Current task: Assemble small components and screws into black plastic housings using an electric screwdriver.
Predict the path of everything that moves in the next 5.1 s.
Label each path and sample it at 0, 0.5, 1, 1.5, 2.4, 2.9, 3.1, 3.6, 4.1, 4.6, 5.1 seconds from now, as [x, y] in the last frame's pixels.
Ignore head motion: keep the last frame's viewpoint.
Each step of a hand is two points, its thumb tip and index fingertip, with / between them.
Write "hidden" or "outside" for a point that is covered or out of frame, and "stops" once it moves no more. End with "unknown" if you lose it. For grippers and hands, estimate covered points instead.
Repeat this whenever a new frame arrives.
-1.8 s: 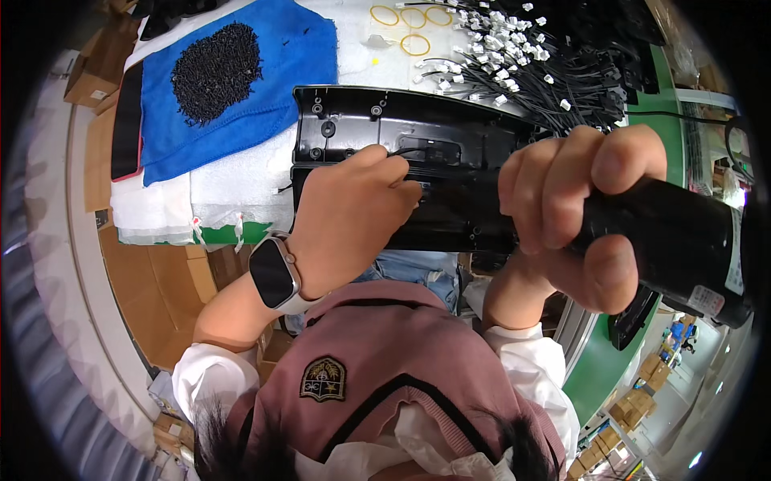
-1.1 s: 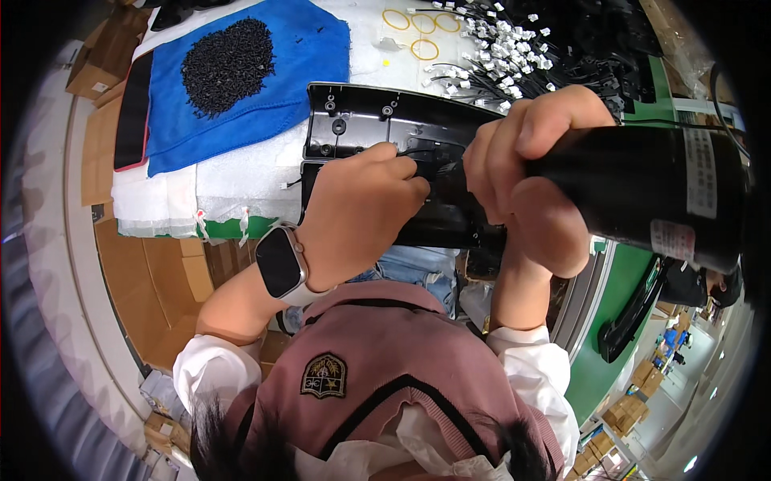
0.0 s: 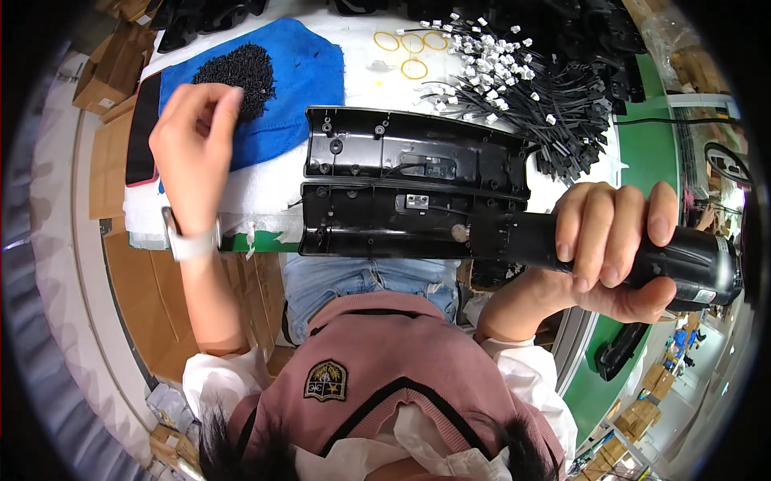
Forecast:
black electric screwdriver: [590, 247] [587, 267] [577, 278] [577, 248] [575, 219] [609, 313] [624, 346] [626, 223] [606, 184] hidden hidden
black plastic housing: [417, 149] [417, 149] [417, 149] [417, 149] [417, 149] [417, 149] [417, 149] [441, 173] [354, 186] [170, 299] [250, 245]
black plastic housing: [413, 220] [413, 220] [413, 220] [408, 219] [404, 219] [419, 247] [428, 195] [437, 212] [365, 232] [171, 298] [247, 245]
left hand: [236, 91]/[229, 91] [405, 260]/[414, 245] [406, 272]/[406, 250] [388, 265]/[382, 238] [395, 263]/[380, 249] [390, 293]/[406, 269] [393, 245]/[401, 225] [386, 182]/[397, 124] [276, 264]/[250, 222] [173, 299]/[179, 296] [252, 230]/[259, 240]
right hand: [659, 319]/[661, 232] [676, 328]/[679, 265] [666, 354]/[674, 286] [559, 296]/[564, 180] [441, 249]/[472, 160] [626, 421]/[665, 344] [650, 432]/[678, 389] [626, 216]/[634, 195] [601, 172]/[621, 162] [205, 235]/[182, 236] [231, 256]/[202, 228]

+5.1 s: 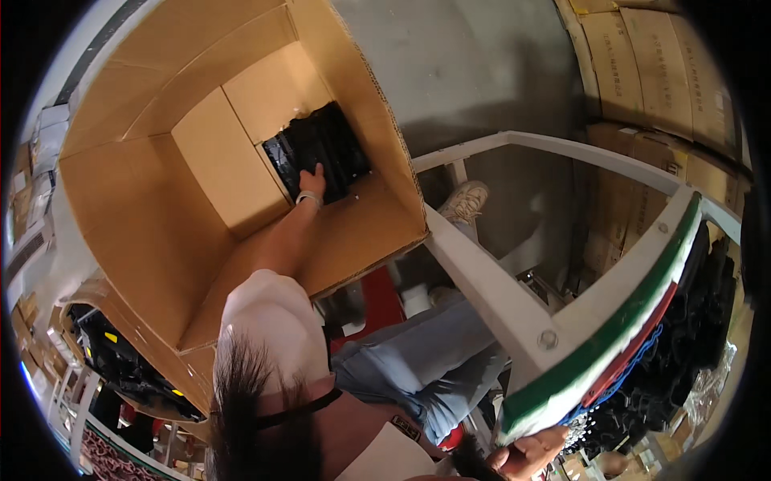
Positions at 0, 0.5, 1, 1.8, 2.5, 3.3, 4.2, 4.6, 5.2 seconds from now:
left hand: [322, 162]/[309, 171] [321, 193]/[316, 184] [305, 173]/[301, 176] [450, 451]/[453, 447] [538, 437]/[541, 440] [538, 436]/[541, 437] [539, 435]/[542, 437] [538, 435]/[541, 437] [556, 454]/[575, 448]
right hand: [486, 447]/[513, 428] [457, 477]/[468, 470] [485, 428]/[510, 426] [576, 457]/[590, 460] [611, 415]/[613, 410] [613, 413]/[616, 408] [612, 419]/[615, 413] [617, 410]/[618, 406] [574, 465]/[596, 455]

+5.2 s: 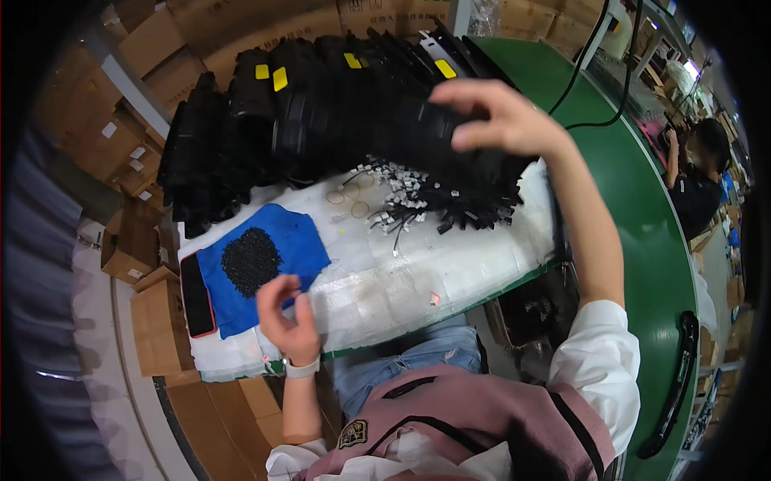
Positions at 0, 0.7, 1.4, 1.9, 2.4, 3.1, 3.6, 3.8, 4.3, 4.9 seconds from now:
black electric screwdriver: [562, 213] [562, 213] [562, 213] [562, 199] [569, 217] [562, 282] [556, 269] [570, 264] [605, 300] [604, 300]
black plastic housing: [379, 126] [377, 248] [383, 251] stops
black plastic housing: [379, 138] [388, 323] [400, 300] stops
left hand: [304, 294]/[283, 277] [293, 292]/[299, 275] [251, 263]/[243, 261] [234, 257]/[231, 260] [289, 246]/[293, 239] [428, 321]/[439, 310] [430, 325]/[435, 308] [450, 316]/[454, 257] [449, 145]/[434, 143] [457, 91]/[439, 73]
right hand: [459, 143]/[433, 102] [427, 293]/[416, 277] [440, 241]/[441, 223] [550, 179]/[571, 168] [559, 208]/[578, 207] [629, 295]/[619, 239] [591, 285]/[576, 237] [617, 253]/[598, 222] [637, 304]/[631, 276] [636, 303]/[629, 275]

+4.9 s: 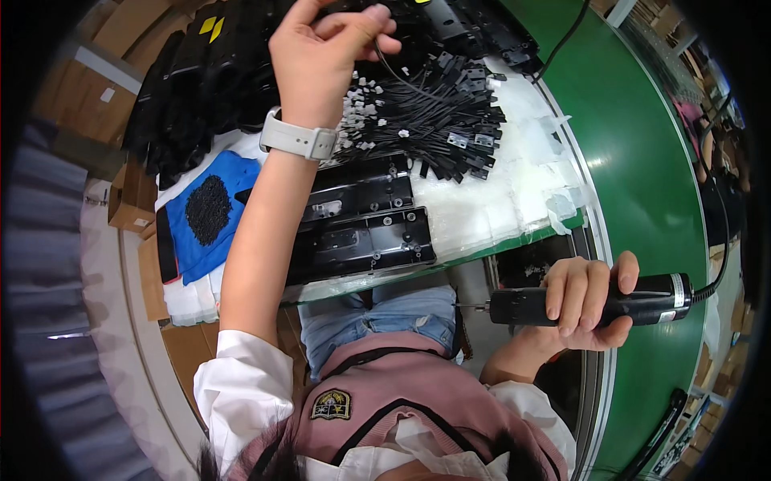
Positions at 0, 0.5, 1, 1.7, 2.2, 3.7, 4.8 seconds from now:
black electric screwdriver: [588, 303] [556, 283] [372, 265] [318, 251] [279, 237] [301, 246] [280, 227]
black plastic housing: [337, 192] [337, 192] [349, 208] [350, 209] [352, 205] [339, 198] [339, 198]
black cable module with white connector: [398, 70] [318, 206] [330, 209] [329, 210] [331, 212] [303, 214] [303, 214]
left hand: [381, 8]/outside [306, 199]/[314, 192] [320, 223]/[320, 215] [326, 222]/[320, 219] [327, 227]/[320, 225] [265, 237]/[266, 227] [289, 252]/[290, 243]
right hand: [628, 325]/[628, 280] [618, 321]/[618, 255] [300, 347]/[284, 256] [278, 289]/[282, 238] [251, 272]/[271, 221] [283, 341]/[259, 218] [275, 270]/[267, 179]

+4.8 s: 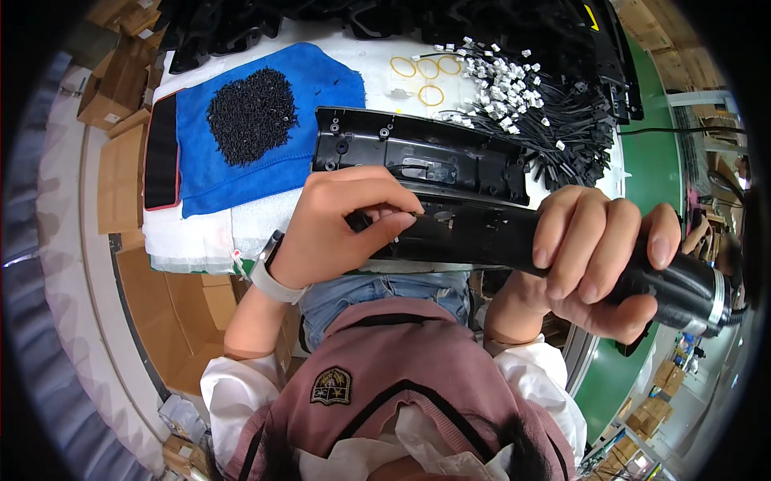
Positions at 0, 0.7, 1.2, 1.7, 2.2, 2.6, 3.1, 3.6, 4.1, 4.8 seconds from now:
black electric screwdriver: [584, 259] [554, 262] [532, 271] [531, 273] [604, 304] [613, 316] [630, 343] [626, 342] [622, 344] [610, 340]
black cable module with white connector: hidden hidden hidden hidden hidden hidden hidden [660, 81] [667, 104] [681, 139]
left hand: [401, 218]/[413, 209] [375, 162]/[378, 153] [373, 159]/[384, 154] [376, 166]/[384, 160] [420, 262]/[435, 252] [446, 281]/[458, 270] [597, 120]/[582, 97] [616, 32]/[611, 32] [617, 26]/[612, 28] [617, 38]/[608, 35]
right hand: [642, 335]/[666, 255] [518, 312]/[555, 232] [446, 268]/[485, 236] [434, 257]/[485, 222] [643, 363]/[661, 315] [643, 367]/[656, 322] [642, 379]/[654, 351] [631, 373]/[638, 347] [625, 379]/[635, 353] [614, 382]/[631, 351]

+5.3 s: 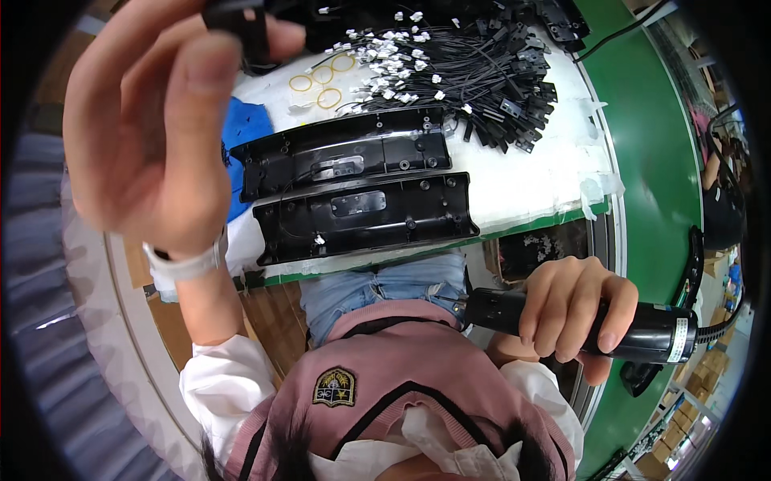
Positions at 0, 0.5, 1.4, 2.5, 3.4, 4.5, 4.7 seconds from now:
black electric screwdriver: [578, 322] [576, 338] [330, 141] [347, 117] [425, 149] [441, 180] [436, 185]
black plastic housing: [361, 218] [361, 218] [357, 225] [347, 224] [323, 227] stops
black cable module with white connector: [243, 26] [291, 208] [354, 203] [361, 199] [320, 215] stops
left hand: [189, 55]/outside [303, 212]/[302, 190] [357, 219]/[338, 215] [360, 217]/[343, 212] [222, 160]/[218, 158] [184, 161]/[182, 162] [179, 161]/[178, 164]
right hand: [597, 384]/[606, 347] [619, 408]/[632, 369] [352, 237]/[318, 111] [291, 179]/[305, 102] [483, 214]/[436, 89] [550, 282]/[474, 94] [540, 283]/[468, 88]

